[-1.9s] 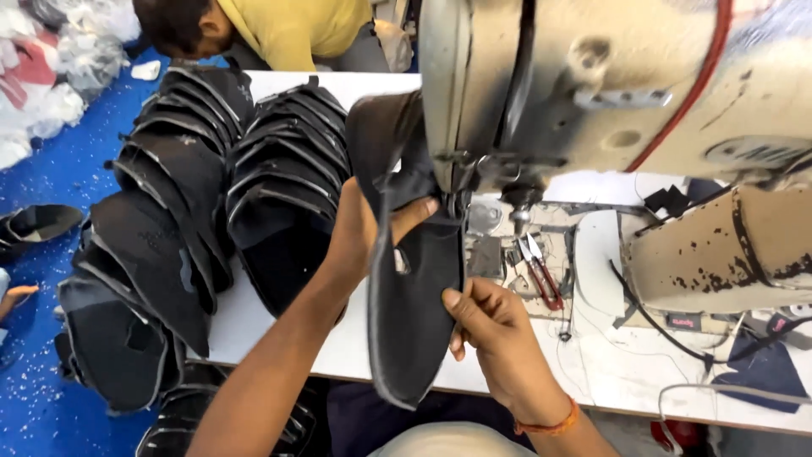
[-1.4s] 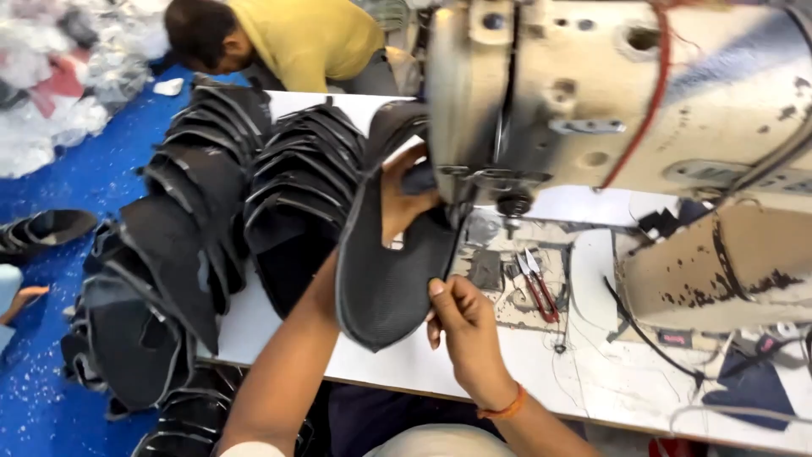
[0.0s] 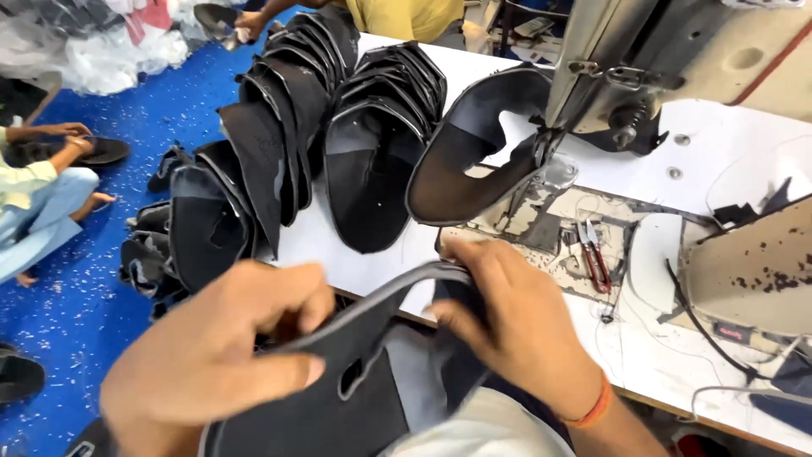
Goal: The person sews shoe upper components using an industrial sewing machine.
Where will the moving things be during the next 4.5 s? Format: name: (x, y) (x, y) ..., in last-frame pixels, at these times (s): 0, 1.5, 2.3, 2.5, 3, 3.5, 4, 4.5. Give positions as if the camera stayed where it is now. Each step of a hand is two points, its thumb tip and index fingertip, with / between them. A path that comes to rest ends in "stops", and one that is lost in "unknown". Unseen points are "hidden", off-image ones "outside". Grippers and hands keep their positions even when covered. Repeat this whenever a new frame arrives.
black and grey shoe upper: (355, 374) (515, 130) (504, 136) (505, 129) (530, 98) (513, 105) (528, 97) (548, 117)
left hand: (314, 370)/(291, 344) (527, 159)/(517, 172) (519, 185)/(527, 155) (523, 193)/(528, 160) (529, 186)/(528, 191) (507, 180)/(506, 170) (503, 138)/(502, 136) (518, 158)/(516, 157)
right hand: (432, 307)/(450, 247) (529, 191)/(522, 217) (546, 206)/(530, 216) (574, 168)/(571, 161) (619, 135)/(615, 144) (536, 202)/(516, 216) (552, 187)/(521, 227) (532, 212)/(515, 224)

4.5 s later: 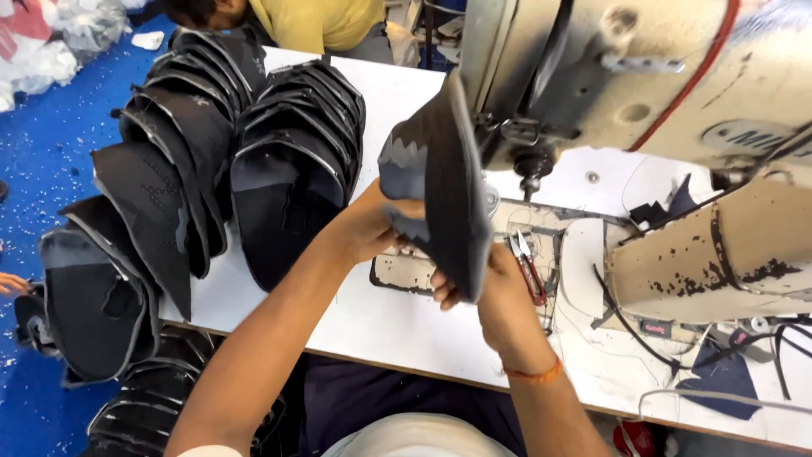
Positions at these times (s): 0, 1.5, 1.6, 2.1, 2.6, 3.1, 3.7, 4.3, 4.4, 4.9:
black and grey shoe upper: (441, 190) (423, 204) (427, 197) (399, 165) (396, 201) (396, 201) (396, 201) hidden hidden hidden
black and grey shoe upper: (287, 209) (287, 209) (287, 209) (287, 209) (285, 246) outside (397, 241) (427, 213) (428, 219) (423, 200)
left hand: (436, 204)/(436, 200) (448, 177)/(430, 142) (451, 175)/(429, 136) (411, 193)/(402, 176) (293, 276)/(259, 261) (204, 304)/(312, 287) (436, 279)/(426, 274) (441, 227)/(436, 221) (442, 233)/(440, 229) (428, 195)/(441, 191)
right hand: (455, 254)/(441, 267) (448, 251)/(450, 270) (448, 251)/(450, 268) (430, 265)/(429, 274) (359, 322)/(378, 262) (438, 326)/(456, 312) (473, 264)/(482, 294) (465, 247)/(457, 274) (464, 249)/(452, 270) (477, 228)/(460, 261)

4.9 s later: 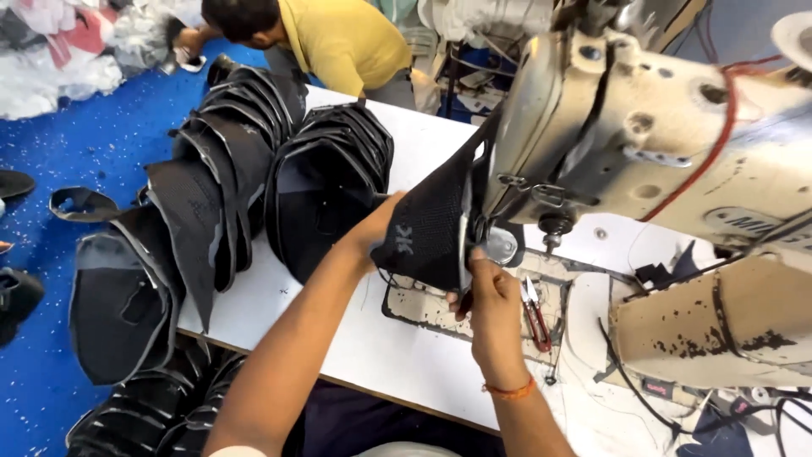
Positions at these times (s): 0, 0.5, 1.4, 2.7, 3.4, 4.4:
black and grey shoe upper: (438, 216) (440, 218) (448, 202) (463, 199) (442, 252) (447, 171)
left hand: (439, 216)/(450, 214) (442, 238)/(450, 223) (434, 232)/(449, 233) (448, 225)/(446, 228) (443, 190)/(448, 176) (465, 177)/(457, 145)
right hand: (479, 251)/(461, 280) (503, 219)/(506, 218) (476, 273)/(466, 287) (469, 265)/(461, 285) (470, 264)/(471, 283) (466, 243)/(463, 269)

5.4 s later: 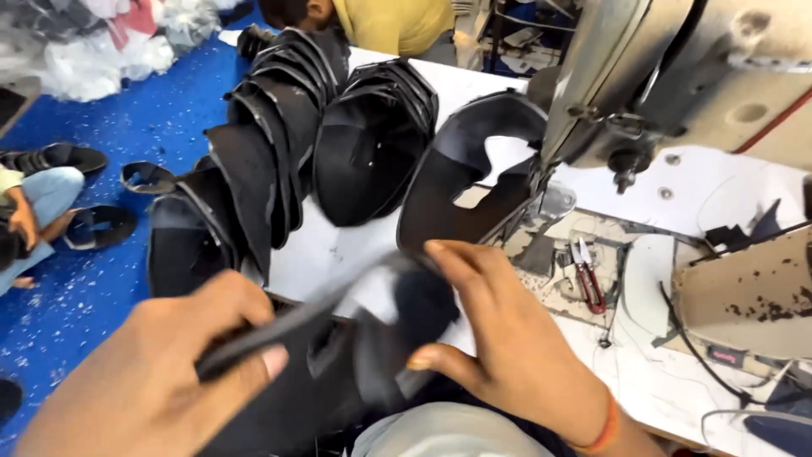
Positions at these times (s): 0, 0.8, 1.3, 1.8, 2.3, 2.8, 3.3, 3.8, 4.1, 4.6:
black and grey shoe upper: (336, 355) (464, 279) (485, 182) (501, 196) (494, 173) (508, 146) (502, 168) (500, 160) (503, 154) (521, 160)
left hand: (274, 333)/(241, 321) (516, 281)/(506, 270) (521, 186)/(509, 183) (535, 170)/(538, 174) (484, 173)/(499, 172) (504, 157)/(524, 156) (507, 170)/(524, 165) (497, 209)/(505, 206) (496, 195)/(499, 195) (493, 193)/(502, 188)
right hand: (413, 354)/(441, 242) (537, 272)/(549, 285) (537, 237)/(521, 262) (529, 238)/(519, 261) (554, 213)/(538, 236) (647, 107)/(628, 109) (565, 223)/(523, 255) (524, 206)/(511, 226) (521, 224)/(512, 252) (520, 215)/(511, 222)

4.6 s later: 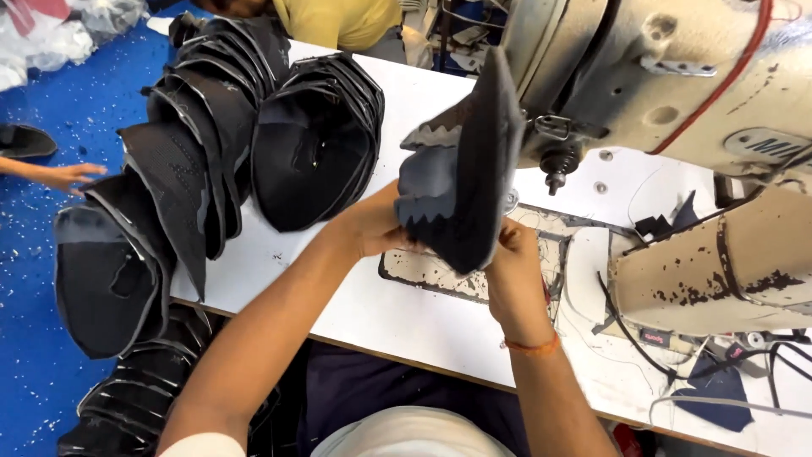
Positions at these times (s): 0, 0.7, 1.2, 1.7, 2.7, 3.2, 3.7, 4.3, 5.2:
black and grey shoe upper: (463, 171) (449, 200) (454, 211) (450, 198) (417, 172) (417, 172) (417, 172) (417, 172) hidden
black and grey shoe upper: (308, 159) (308, 159) (308, 159) (308, 159) (309, 169) (348, 400) (425, 305) (433, 215) (458, 197)
left hand: (441, 202)/(450, 196) (437, 205)/(448, 178) (455, 205)/(457, 190) (472, 181)/(473, 145) (285, 222)/(267, 212) (255, 290)/(300, 272) (458, 314)/(459, 318) (463, 213)/(457, 201) (485, 187)/(484, 174)
right hand: (467, 224)/(459, 231) (467, 238)/(469, 265) (462, 242)/(458, 254) (468, 227)/(455, 243) (416, 344)/(414, 343) (439, 343)/(456, 325) (484, 301)/(488, 313) (479, 237)/(474, 258) (498, 222)/(481, 249)

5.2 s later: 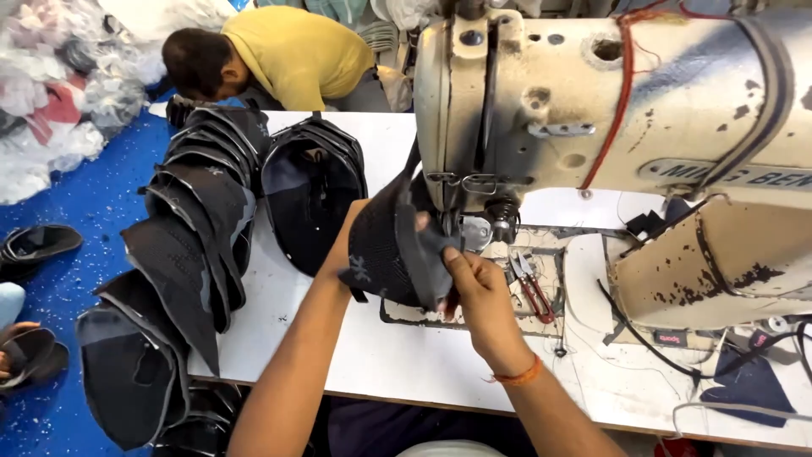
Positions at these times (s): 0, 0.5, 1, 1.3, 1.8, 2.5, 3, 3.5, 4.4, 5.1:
black and grey shoe upper: (400, 239) (391, 240) (368, 199) (386, 240) (389, 228) (407, 226) (405, 225) (415, 215) (401, 280) (390, 273)
left hand: (425, 224)/(427, 210) (417, 256)/(432, 234) (405, 272)/(424, 247) (400, 278)/(413, 234) (404, 267)/(405, 237) (397, 218)/(397, 198) (406, 244)/(416, 229) (382, 219)/(406, 230) (409, 264)/(407, 238) (416, 238)/(418, 198)
right hand: (451, 252)/(441, 280) (486, 201)/(489, 195) (509, 218)/(501, 237) (432, 290)/(432, 312) (446, 258)/(443, 279) (432, 291)/(427, 304) (449, 271)/(444, 282) (450, 282)/(452, 269) (449, 274)/(460, 281) (433, 289)/(440, 311)

